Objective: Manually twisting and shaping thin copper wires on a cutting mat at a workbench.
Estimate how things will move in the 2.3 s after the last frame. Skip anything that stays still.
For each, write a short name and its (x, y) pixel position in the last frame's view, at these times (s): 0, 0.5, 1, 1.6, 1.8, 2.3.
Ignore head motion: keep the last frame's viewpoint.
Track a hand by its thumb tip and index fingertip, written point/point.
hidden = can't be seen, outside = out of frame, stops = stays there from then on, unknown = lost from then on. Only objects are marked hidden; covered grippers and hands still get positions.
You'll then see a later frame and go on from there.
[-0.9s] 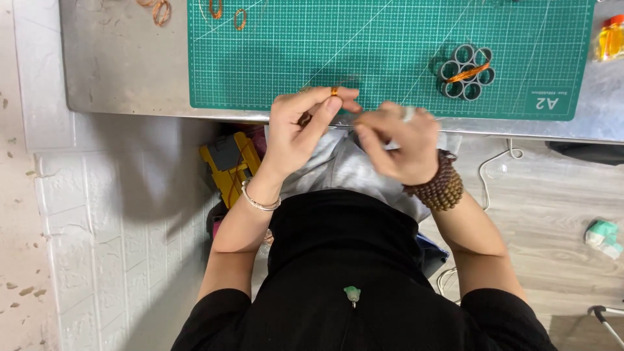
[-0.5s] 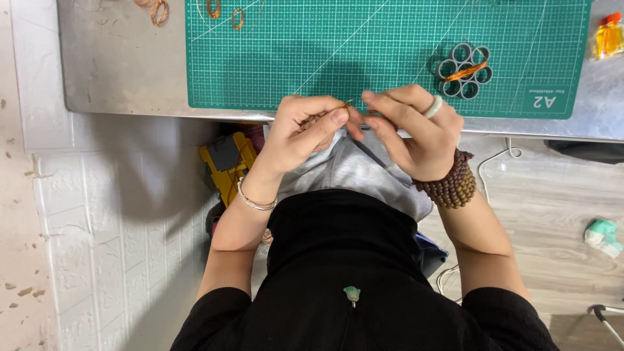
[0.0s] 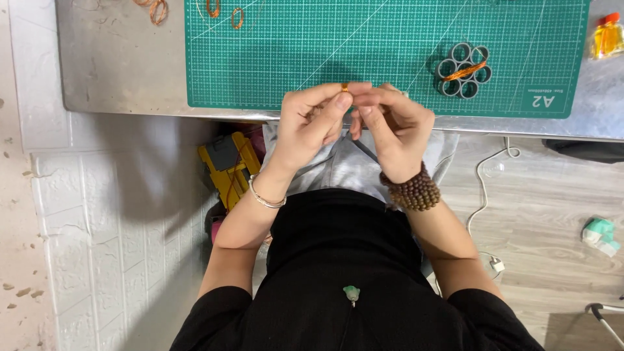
small coil of thin copper wire: (345, 88) (347, 87) (335, 81) (339, 97) (344, 101) (357, 111)
left hand: (346, 98)/(362, 86) (342, 96)/(359, 82) (340, 99)/(355, 74) (351, 116)/(363, 90) (359, 121)/(366, 102) (360, 123)/(361, 123)
right hand: (363, 101)/(353, 99) (374, 107)/(345, 94) (409, 97)/(396, 81) (375, 112)/(379, 111) (409, 91)/(405, 90) (412, 77)/(407, 78)

